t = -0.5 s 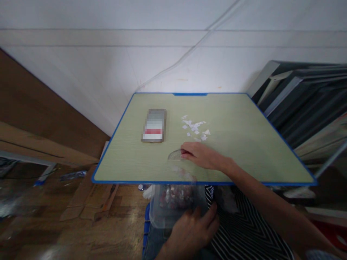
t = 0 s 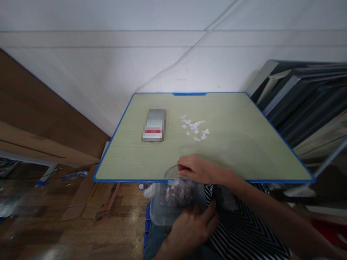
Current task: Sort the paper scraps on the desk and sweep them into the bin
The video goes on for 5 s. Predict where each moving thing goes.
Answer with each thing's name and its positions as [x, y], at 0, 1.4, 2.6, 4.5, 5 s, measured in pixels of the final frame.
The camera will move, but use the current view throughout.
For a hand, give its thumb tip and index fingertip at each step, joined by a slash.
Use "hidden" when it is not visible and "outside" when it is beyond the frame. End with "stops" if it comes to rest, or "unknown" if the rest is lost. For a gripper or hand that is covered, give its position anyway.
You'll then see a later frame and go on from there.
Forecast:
clear plastic protractor: [176, 173] [186, 169] [198, 171] [217, 137] [216, 129]
right hand: [180, 172]/[183, 175] [192, 170]/[197, 175] [200, 174]/[203, 180] [223, 140]/[219, 142] [220, 130]/[216, 131]

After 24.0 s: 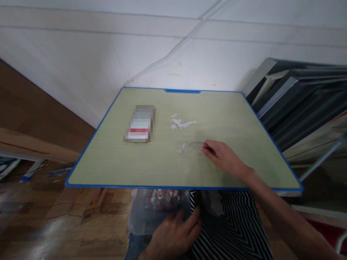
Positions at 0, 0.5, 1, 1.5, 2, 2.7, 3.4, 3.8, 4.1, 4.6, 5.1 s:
clear plastic protractor: [197, 147] [197, 128] [198, 125] [195, 127] [193, 126] [200, 129] [196, 128] [196, 128] [196, 128] [196, 127] [199, 125]
small translucent paper scrap: [184, 146] [184, 146] [185, 144] [186, 142] [187, 140] [191, 142] [188, 140] [189, 141] [188, 142] [189, 140] [191, 138]
left hand: [193, 230]/[197, 220] [189, 218]/[195, 208] [184, 146]/[181, 146] [181, 142]/[181, 145] [186, 139]/[186, 143] [193, 140]/[189, 150] [187, 141]/[185, 147] [189, 139]/[185, 146] [189, 139]/[185, 146] [191, 143]/[187, 145] [189, 145]/[188, 144]
right hand: [203, 149]/[206, 154] [199, 128]/[201, 134] [200, 126]/[203, 132] [194, 131]/[192, 126] [187, 140]/[193, 129] [193, 142]/[200, 130] [188, 141]/[194, 130] [190, 141]/[196, 130] [190, 141]/[196, 131] [189, 140]/[197, 132] [192, 138]/[200, 128]

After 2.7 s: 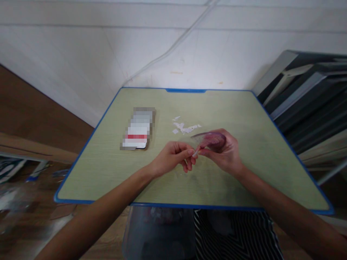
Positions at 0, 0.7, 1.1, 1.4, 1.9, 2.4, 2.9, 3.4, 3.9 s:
clear plastic protractor: [207, 138] [201, 135] [202, 135] [202, 135] [202, 135] [205, 131] [202, 135] [205, 134] [207, 154]
small translucent paper scrap: [196, 153] [192, 149] [193, 151] [192, 151] [193, 149] [196, 147] [193, 150] [196, 146] [195, 158]
left hand: [199, 151]/[194, 161] [191, 150]/[189, 156] [193, 148]/[189, 156] [193, 148]/[188, 156] [196, 152]/[191, 154] [193, 154]/[192, 153] [195, 152]/[191, 159] [186, 150]/[188, 156] [173, 153]/[166, 161]
right hand: [198, 153]/[207, 139] [192, 151]/[199, 137] [194, 151]/[202, 137] [194, 151]/[202, 138] [193, 150]/[202, 139] [197, 147]/[206, 135] [193, 152]/[201, 139] [197, 146]/[204, 135] [214, 153]/[210, 158]

